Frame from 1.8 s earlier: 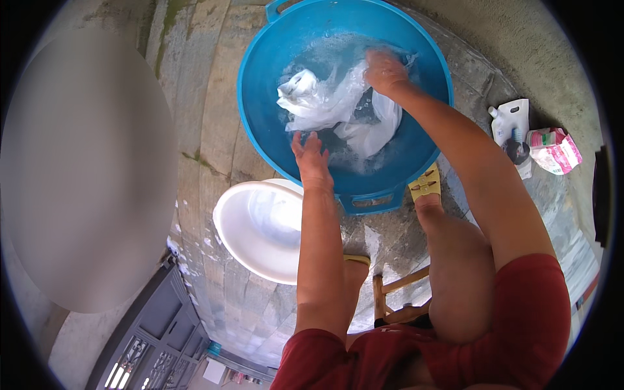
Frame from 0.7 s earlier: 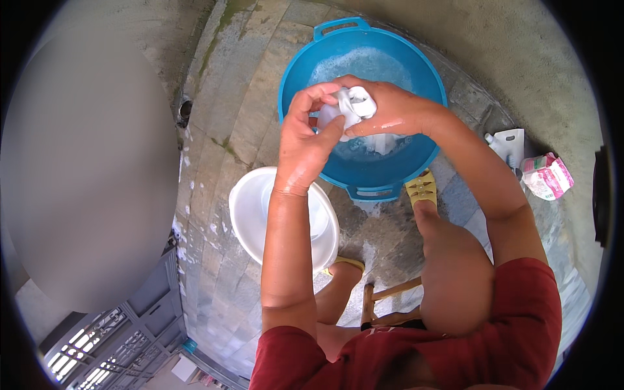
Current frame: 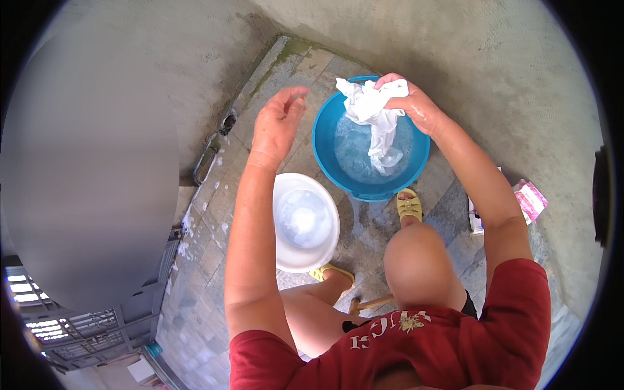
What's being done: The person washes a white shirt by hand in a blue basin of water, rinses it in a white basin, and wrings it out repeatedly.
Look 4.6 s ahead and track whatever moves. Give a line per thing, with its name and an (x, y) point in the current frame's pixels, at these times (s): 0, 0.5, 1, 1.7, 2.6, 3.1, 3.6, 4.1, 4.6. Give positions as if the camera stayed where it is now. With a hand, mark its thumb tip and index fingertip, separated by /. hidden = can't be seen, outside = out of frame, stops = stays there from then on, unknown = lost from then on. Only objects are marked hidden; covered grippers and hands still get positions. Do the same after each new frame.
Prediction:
white shirt: (373, 109) (363, 109) (347, 106) (390, 124) (347, 109) (340, 87) (343, 101) (377, 147) (352, 98)
left hand: (312, 105)/(309, 93) (293, 115)/(297, 108) (209, 117)/(217, 110) (334, 105)/(330, 98) (249, 120)/(250, 120) (225, 68)/(225, 68) (252, 12)/(260, 23) (378, 177)/(378, 168) (308, 80)/(309, 76)
right hand: (384, 106)/(372, 88) (414, 64)/(399, 52) (424, 57)/(429, 49) (394, 104)/(404, 93) (405, 16)/(399, 27) (425, 22)/(419, 16) (407, 11)/outside (399, 171)/(391, 162) (393, 52)/(389, 46)

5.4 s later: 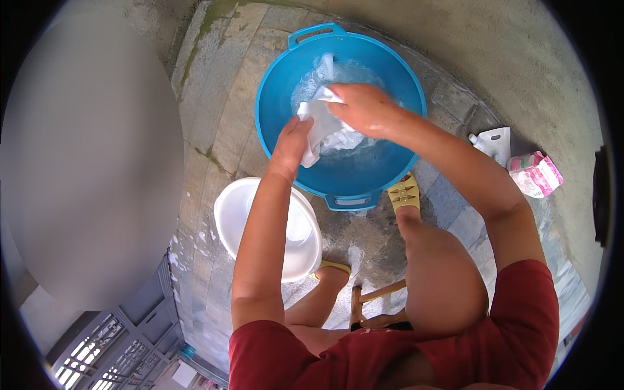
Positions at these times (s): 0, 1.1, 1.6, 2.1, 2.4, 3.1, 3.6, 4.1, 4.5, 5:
white shirt: (325, 122) (324, 118) (313, 128) (224, 189) (194, 289) (195, 293) (201, 290) (205, 287) (217, 294) (214, 313)
blue plastic basin: (341, 115) (341, 115) (341, 115) (341, 115) (330, 105) (278, 82) (233, 71) (294, 92) stops
left hand: (307, 113)/(314, 117) (366, 168)/(367, 158) (350, 133)/(283, 109) (208, 178)/(208, 154) (176, 288)/(169, 260) (206, 297)/(198, 275) (213, 292)/(205, 272) (223, 294)/(213, 271) (227, 302)/(219, 280) (220, 323)/(216, 296)
right hand: (328, 106)/(331, 100) (344, 130)/(358, 111) (321, 141)/(315, 121) (410, 183)/(393, 154) (397, 150)/(383, 145) outside (196, 77)/(229, 61) (342, 70)/(344, 54) unknown

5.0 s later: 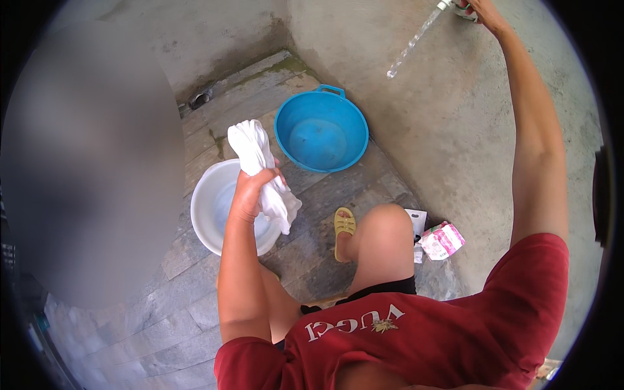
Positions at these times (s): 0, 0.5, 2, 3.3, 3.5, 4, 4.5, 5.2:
white shirt: (263, 171) (287, 188) (251, 162) (317, 210) (321, 215) (302, 202) (309, 187) (261, 154)
blue tap handle: (462, 3) outside outside hidden hidden hidden hidden hidden
left hand: (274, 172)/(277, 161) (294, 199)/(308, 189) (273, 173)/(272, 176) (301, 198)/(290, 181) (298, 197)/(284, 178) (296, 245)/(292, 199) (290, 217)/(274, 188) (266, 190)/(279, 181)
right hand: outside (346, 156)/(327, 142) (252, 166)/(221, 187) (318, 239)/(321, 242) (321, 241)/(323, 242) (340, 169)/(342, 151) (338, 198)/(335, 181) (278, 175)/(250, 193)

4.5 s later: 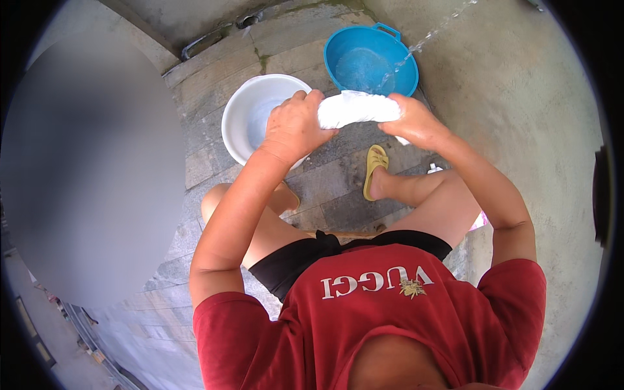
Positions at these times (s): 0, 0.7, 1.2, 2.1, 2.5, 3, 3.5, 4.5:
white shirt: (356, 108) (312, 66) (394, 144) (354, 133) (345, 122) (347, 134) (371, 144) (427, 152)
left hand: (330, 134)/(318, 102) (311, 101)/(325, 97) (387, 114)/(430, 143) (343, 79)/(343, 66) (337, 110)/(323, 106) (337, 121)/(328, 112) (356, 142)/(356, 109) (413, 177)/(428, 181)
right hand: (384, 126)/(383, 110) (330, 79)/(296, 93) (387, 76)/(421, 48) (358, 164)/(350, 173) (343, 127)/(336, 129) (349, 133)/(345, 134) (376, 148)/(372, 153) (455, 99)/(480, 76)

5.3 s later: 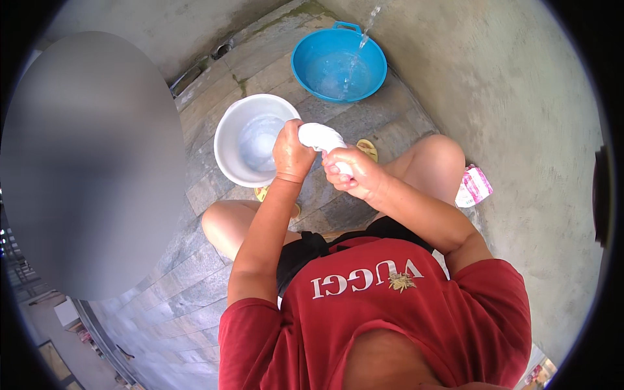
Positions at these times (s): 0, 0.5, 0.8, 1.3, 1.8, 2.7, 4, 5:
white shirt: (325, 139) (270, 117) (257, 111) (257, 109) (270, 108) (292, 89) (369, 25) (211, 4)
blue plastic basin: (338, 64) (338, 64) (338, 64) (341, 69) (350, 87) (355, 92) stops
left hand: (316, 137)/(303, 123) (276, 112)/(265, 110) (258, 101)/(255, 103) (259, 100)/(257, 102) (274, 104)/(264, 101) (260, 80)/(266, 82) (335, 120)/(251, 35) unknown
right hand: (327, 159)/(327, 157) (373, 82)/(373, 71) (363, 107)/(360, 97) (366, 110)/(362, 107) (378, 127)/(377, 125) (328, 34)/(321, 37) unknown

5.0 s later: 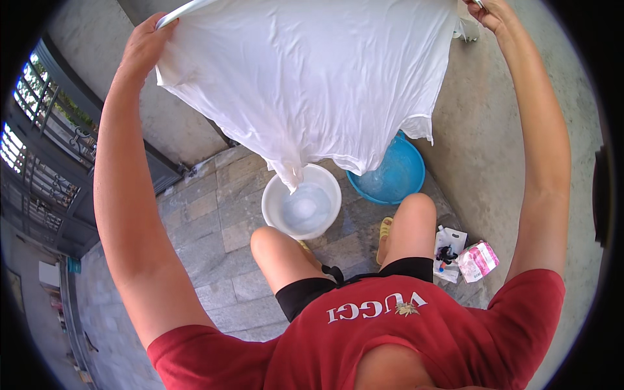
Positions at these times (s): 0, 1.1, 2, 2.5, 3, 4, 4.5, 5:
white shirt: (312, 78) (319, 99) (313, 146) (284, 120) (349, 81) (385, 178) (393, 159) (386, 123)
left hand: (175, 20)/(175, 21) (193, 21)/(191, 21) (273, 95)/(285, 91) (246, 78)/(254, 74) (337, 40)/(345, 40) (371, 197)/(374, 192) (366, 155)/(363, 155) (364, 94)/(363, 94)
right hand: outside outside (429, 16)/(433, 15) unknown

